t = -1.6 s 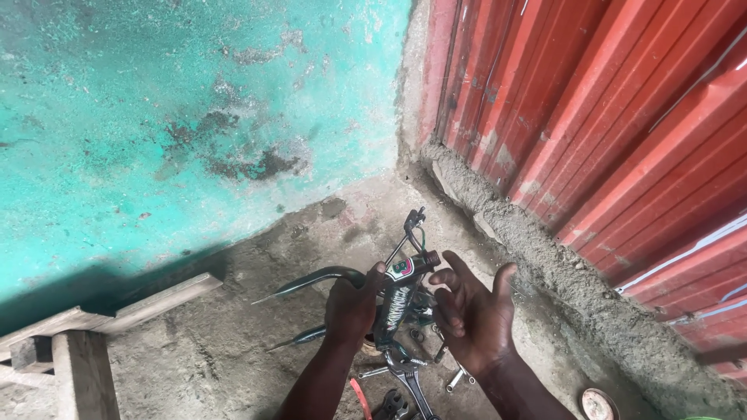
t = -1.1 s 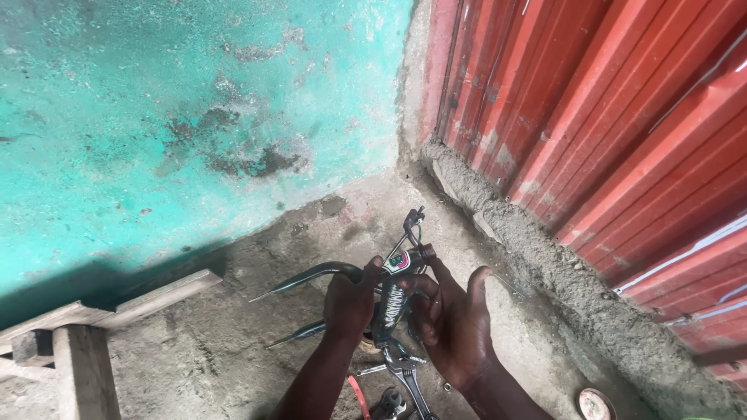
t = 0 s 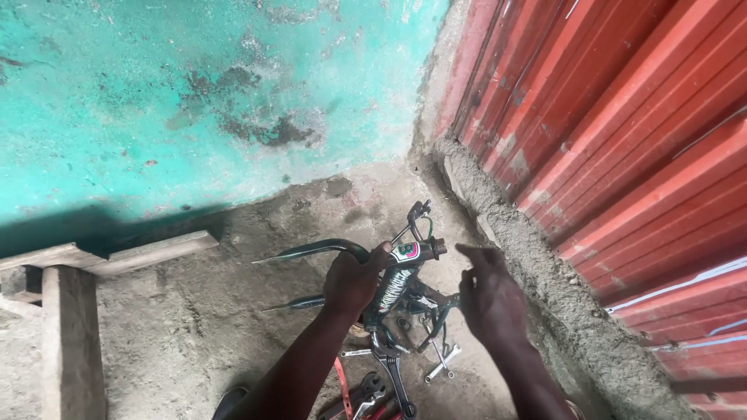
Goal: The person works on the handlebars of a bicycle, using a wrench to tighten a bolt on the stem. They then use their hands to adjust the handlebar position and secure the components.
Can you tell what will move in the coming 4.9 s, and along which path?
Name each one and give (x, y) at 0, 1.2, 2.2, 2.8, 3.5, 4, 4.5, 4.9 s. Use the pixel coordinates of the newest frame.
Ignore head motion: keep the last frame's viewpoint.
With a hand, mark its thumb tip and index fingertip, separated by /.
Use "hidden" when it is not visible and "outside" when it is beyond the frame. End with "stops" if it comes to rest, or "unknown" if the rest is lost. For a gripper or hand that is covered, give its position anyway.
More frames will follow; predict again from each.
right hand: (466, 276)/(462, 247) (446, 267)/(437, 258) (439, 279)/(435, 242) (452, 277)/(441, 255) (457, 272)/(446, 256) (471, 256)/(468, 243) (458, 260)/(440, 250) (438, 263)/(456, 243)

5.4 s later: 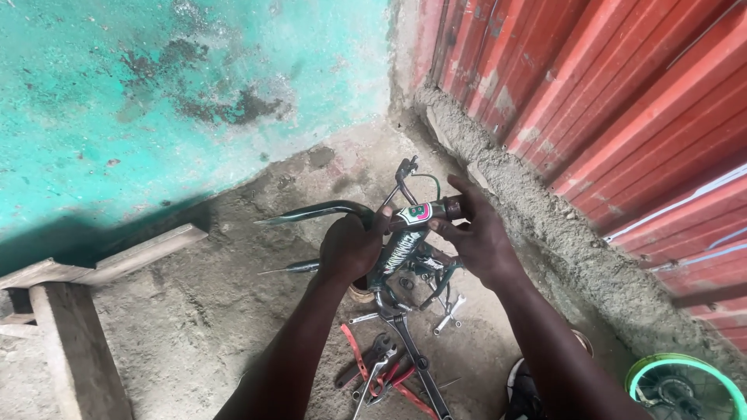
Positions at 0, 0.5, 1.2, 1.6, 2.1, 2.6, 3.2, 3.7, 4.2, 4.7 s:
dark green bicycle frame with fork: (407, 229) (414, 211) (423, 198) (436, 216) (457, 207) (445, 190) (448, 201) (455, 218) (461, 216) (461, 219)
metal headset nut: (461, 208) (456, 189) (466, 179) (485, 198) (502, 189) (487, 171) (488, 186) (501, 202) (498, 207) (495, 212)
left hand: (390, 209)/(376, 237) (398, 197)/(384, 219) (404, 181)/(387, 201) (403, 191)/(391, 214) (448, 198)/(431, 204) (431, 186)/(416, 190) (437, 194)/(415, 204) (440, 219)/(408, 229) (474, 240)/(453, 207) (472, 246)/(454, 205)
right hand: (433, 226)/(453, 180) (442, 196)/(464, 159) (449, 185)/(471, 162) (471, 194)/(491, 180) (502, 184)/(509, 179) (492, 177)/(491, 172) (496, 186)/(497, 187) (501, 199)/(511, 205) (484, 196)/(500, 202) (518, 245)/(498, 251)

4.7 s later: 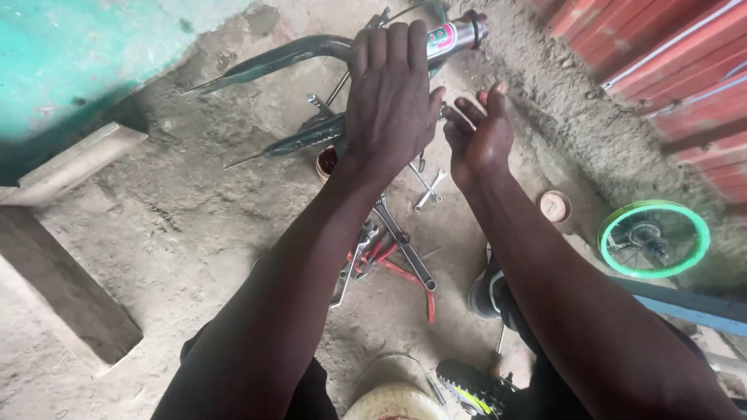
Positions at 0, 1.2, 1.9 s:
dark green bicycle frame with fork: (430, 50) (418, 49) (389, 70)
left hand: (445, 90)/(418, 27) (431, 91)/(434, 11) (411, 84)/(408, 41)
right hand: (504, 83)/(478, 97) (496, 102)/(461, 102) (430, 161)/(427, 157)

